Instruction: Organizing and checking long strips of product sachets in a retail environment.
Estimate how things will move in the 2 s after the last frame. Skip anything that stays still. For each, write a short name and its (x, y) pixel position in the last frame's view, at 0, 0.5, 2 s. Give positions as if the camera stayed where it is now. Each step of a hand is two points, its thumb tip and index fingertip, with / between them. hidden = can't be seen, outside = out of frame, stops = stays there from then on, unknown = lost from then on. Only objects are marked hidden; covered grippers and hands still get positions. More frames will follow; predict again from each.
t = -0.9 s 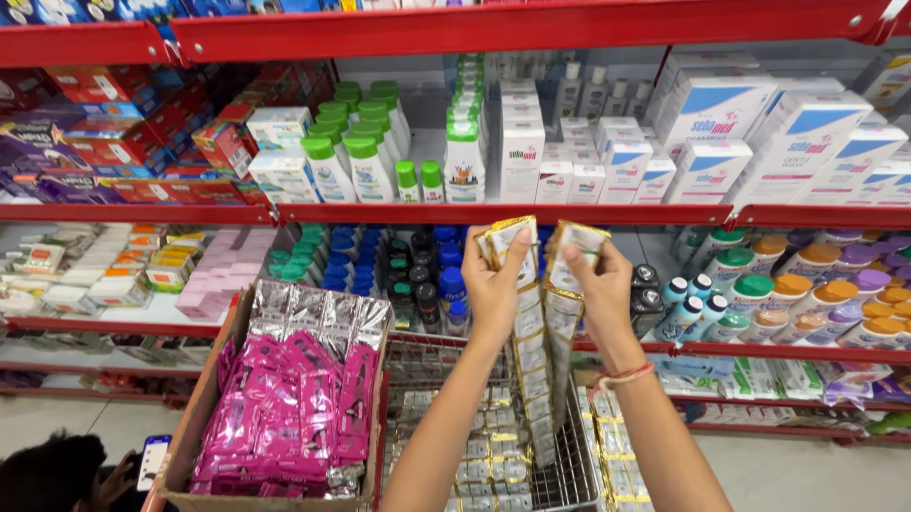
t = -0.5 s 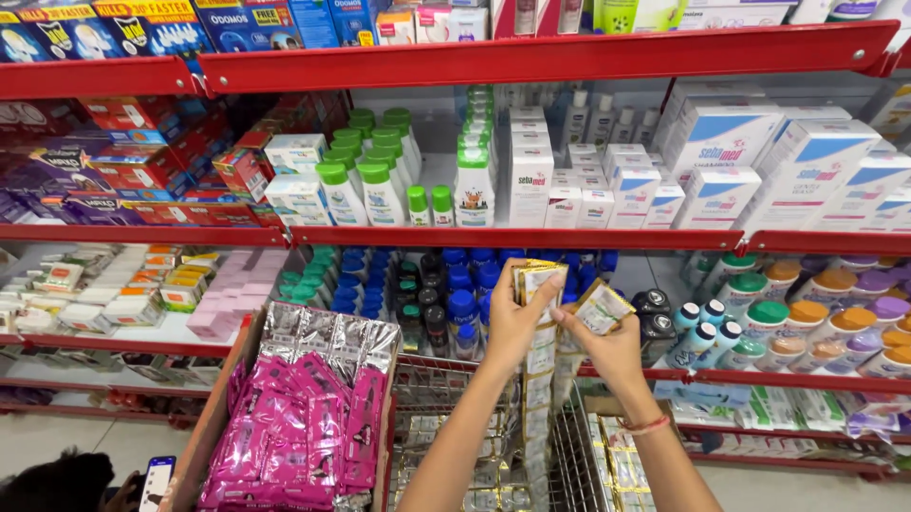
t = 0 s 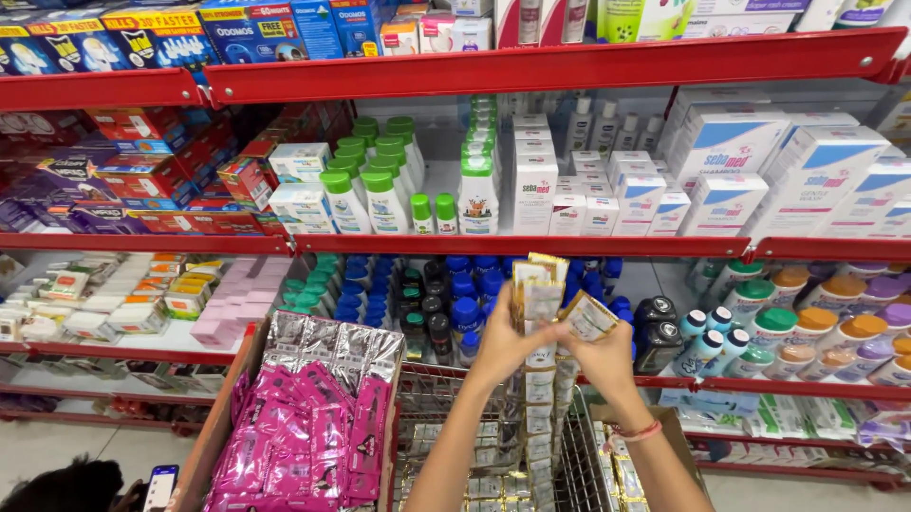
left hand: (558, 321)/(539, 287) (538, 313)/(537, 300) (527, 319)/(512, 303)
right hand: (553, 325)/(552, 314) (579, 329)/(566, 318) (558, 344)/(555, 345)

